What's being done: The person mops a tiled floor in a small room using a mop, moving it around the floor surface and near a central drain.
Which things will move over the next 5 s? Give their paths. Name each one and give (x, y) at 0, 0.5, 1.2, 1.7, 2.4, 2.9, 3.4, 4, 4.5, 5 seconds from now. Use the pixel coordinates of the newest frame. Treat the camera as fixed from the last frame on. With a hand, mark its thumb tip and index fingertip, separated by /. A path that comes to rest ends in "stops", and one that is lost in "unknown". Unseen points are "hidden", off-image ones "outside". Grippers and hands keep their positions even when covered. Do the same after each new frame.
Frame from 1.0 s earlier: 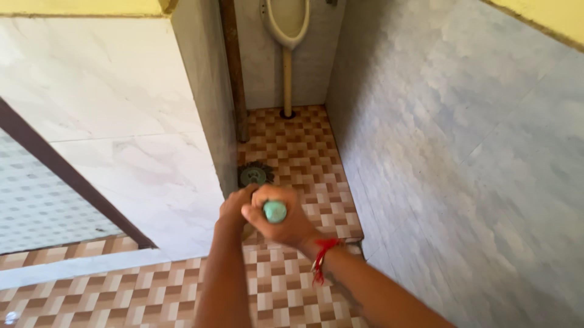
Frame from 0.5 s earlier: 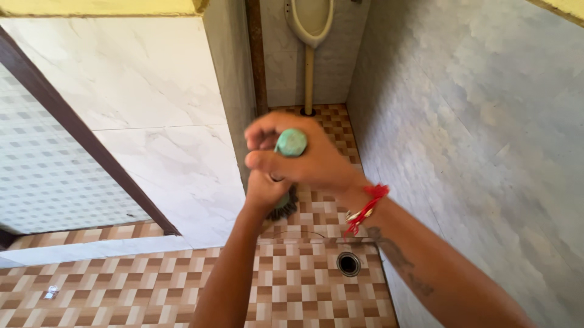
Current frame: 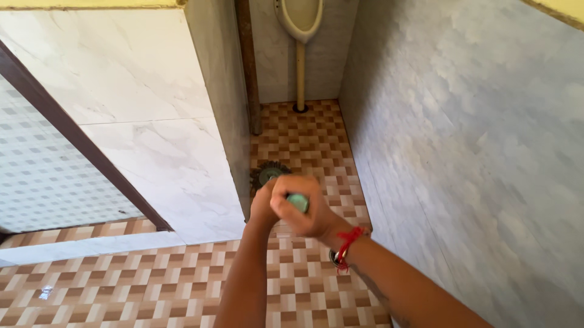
mop with green handle and grey round head: (287, 193) (310, 147) (329, 168) (341, 189) (359, 152) (364, 163) (367, 169) (390, 160) (379, 171) (384, 169)
left hand: (292, 190)/(288, 185) (318, 150)/(307, 153) (339, 168)/(332, 166) (348, 175)/(348, 172) (369, 153)/(363, 150) (374, 164)/(366, 161) (373, 169)/(370, 165) (392, 160)/(387, 161) (388, 166)/(381, 163) (391, 167)/(390, 163)
right hand: (277, 199)/(285, 206) (302, 76)/(312, 103) (335, 131)/(340, 154) (332, 186)/(331, 195) (374, 114)/(377, 129) (368, 132)/(369, 142) (367, 155)/(368, 168) (417, 115)/(415, 133) (395, 152)/(390, 161) (401, 139)/(402, 157)

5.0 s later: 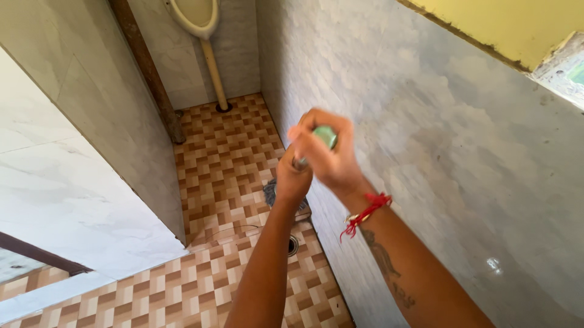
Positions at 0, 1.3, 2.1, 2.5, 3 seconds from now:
mop with green handle and grey round head: (300, 161) (311, 138) (300, 152) (319, 127) (304, 144)
left hand: (315, 156)/(313, 152) (318, 140)/(313, 139) (309, 148)/(305, 145) (325, 129)/(320, 125) (312, 149)/(307, 141)
right hand: (296, 131)/(302, 149) (309, 92)/(315, 114) (301, 130)/(301, 141) (333, 76)/(332, 94) (309, 127)/(307, 135)

